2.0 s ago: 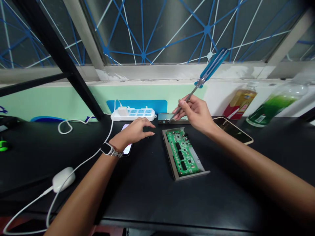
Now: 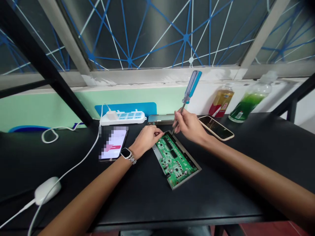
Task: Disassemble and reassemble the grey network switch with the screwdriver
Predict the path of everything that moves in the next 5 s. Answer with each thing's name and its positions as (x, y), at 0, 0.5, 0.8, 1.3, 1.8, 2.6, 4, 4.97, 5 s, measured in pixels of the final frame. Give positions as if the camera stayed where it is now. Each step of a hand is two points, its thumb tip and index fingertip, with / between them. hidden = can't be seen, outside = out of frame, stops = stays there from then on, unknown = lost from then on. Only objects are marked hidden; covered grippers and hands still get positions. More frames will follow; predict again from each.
blue-handled screwdriver: (187, 98) (172, 103) (170, 103) (172, 103) (168, 103) (167, 103) (168, 103) (171, 103) (171, 103)
left hand: (164, 133)/(164, 136) (162, 135)/(162, 138) (165, 135)/(167, 132) (171, 131)/(170, 132) (171, 131)/(167, 134) (172, 130)/(166, 133) stops
right hand: (176, 113)/(176, 121) (163, 117)/(165, 124) (163, 119)/(166, 126) (164, 105)/(166, 111) (161, 108)/(165, 107) (161, 118)/(165, 118) (165, 123)/(162, 121) stops

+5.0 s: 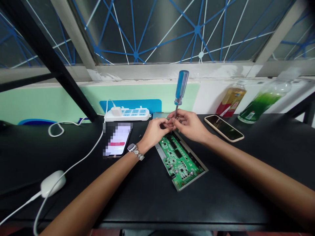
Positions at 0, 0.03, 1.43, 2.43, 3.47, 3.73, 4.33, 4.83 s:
blue-handled screwdriver: (179, 100) (179, 100) (186, 99) (173, 103) (172, 104) (167, 103) stops
left hand: (175, 128)/(173, 129) (176, 128)/(172, 129) (165, 134)/(162, 140) (173, 133)/(174, 132) (173, 132)/(174, 130) (173, 132)/(166, 134) stops
right hand: (171, 120)/(169, 119) (171, 120)/(169, 119) (171, 119)/(170, 126) (165, 111)/(171, 109) (163, 110)/(165, 102) (161, 113)/(162, 107) (164, 121)/(164, 122) (163, 123)/(162, 123)

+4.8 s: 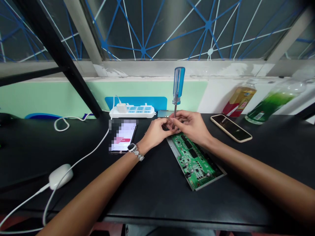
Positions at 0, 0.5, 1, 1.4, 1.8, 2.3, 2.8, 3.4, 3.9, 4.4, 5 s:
blue-handled screwdriver: (177, 98) (180, 99) (181, 99) (181, 98) (179, 99) (196, 91) (188, 97) (175, 99) (177, 98) (176, 99) (212, 84)
left hand: (177, 129)/(174, 130) (177, 130)/(173, 131) (177, 129)/(174, 131) (178, 131)/(176, 131) (167, 128)/(173, 123) (172, 136)/(174, 133) (174, 134)/(175, 132) (176, 132)/(172, 133) (179, 134)/(175, 129) (165, 124)/(169, 122) (162, 130)/(161, 130)
right hand: (171, 120)/(169, 120) (172, 120)/(169, 120) (172, 121)/(169, 120) (172, 121)/(169, 120) (172, 122)/(171, 125) (180, 113)/(180, 118) (176, 118)/(175, 123) (171, 123)/(169, 123) (171, 122)/(169, 122) (171, 126)/(171, 128) (181, 110)/(182, 111)

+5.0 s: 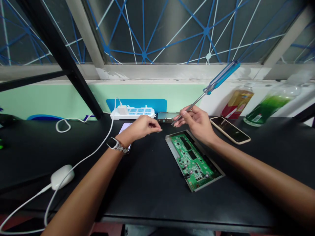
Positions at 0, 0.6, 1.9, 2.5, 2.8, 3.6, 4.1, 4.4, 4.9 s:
blue-handled screwdriver: (210, 88) (238, 156) hidden (204, 162) stops
green circuit board: (194, 159) (196, 159) (179, 146) (204, 141) (180, 137) (180, 136) (180, 135) (179, 135) (183, 141)
grey metal switch chassis: (194, 160) (195, 160) (179, 149) stops
left hand: (163, 131)/(161, 132) (193, 148)/(196, 138) (166, 140)/(159, 149) (169, 136)/(159, 146) (174, 129)/(171, 140) (167, 127)/(166, 137) (166, 127)/(165, 139) (167, 127)/(165, 138) (181, 135)/(176, 138)
right hand: (181, 112)/(181, 114) (225, 144)/(213, 141) (170, 141)/(176, 147) (197, 133)/(204, 139) (178, 130)/(184, 135) (187, 136)/(187, 144) (188, 135)/(190, 143) (188, 135)/(188, 142) (183, 133)/(186, 147)

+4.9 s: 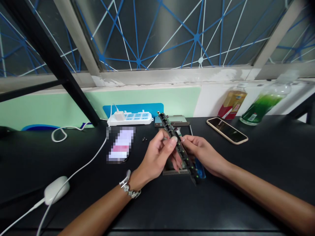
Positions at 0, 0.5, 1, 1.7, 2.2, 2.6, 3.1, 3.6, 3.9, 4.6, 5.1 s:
green circuit board: (179, 146) (184, 144) (179, 136) (178, 132) (175, 134) (170, 140) (170, 137) (174, 138) (175, 134) (170, 135) (168, 131)
left hand: (177, 139)/(173, 143) (178, 137)/(175, 145) (169, 131)/(168, 139) (164, 139)/(167, 132) (165, 139)/(167, 133) (172, 144)/(173, 136) (165, 137)/(168, 128) (169, 143)/(170, 132) (172, 141)/(170, 134) (170, 133)/(166, 134) (157, 123)/(159, 134)
right hand: (180, 137)/(184, 151) (179, 139)/(182, 155) (189, 131)/(189, 134) (193, 127)/(192, 139) (191, 144)/(187, 140) (195, 147)/(193, 133) (197, 142)/(197, 130) (199, 143)/(203, 139) (199, 136)/(206, 130) (184, 138)/(185, 147) (186, 137)/(193, 147)

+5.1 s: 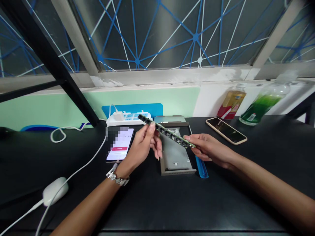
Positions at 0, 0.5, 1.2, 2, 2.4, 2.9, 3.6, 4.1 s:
green circuit board: (166, 132) (166, 128) (184, 145) (178, 144) (183, 147) (177, 139) (185, 135) (172, 140)
left hand: (156, 124)/(158, 135) (157, 125)/(157, 130) (167, 147)/(171, 124) (177, 142)/(169, 139) (190, 156)/(174, 141) (169, 136)/(164, 138) (163, 139)/(167, 131) (163, 141)/(168, 129)
right hand: (185, 138)/(191, 148) (184, 142)/(191, 143) (191, 132)/(187, 120) (183, 141)/(181, 138) (179, 146)/(173, 143) (188, 135)/(187, 132) (196, 140)/(191, 132) (197, 144)/(193, 133)

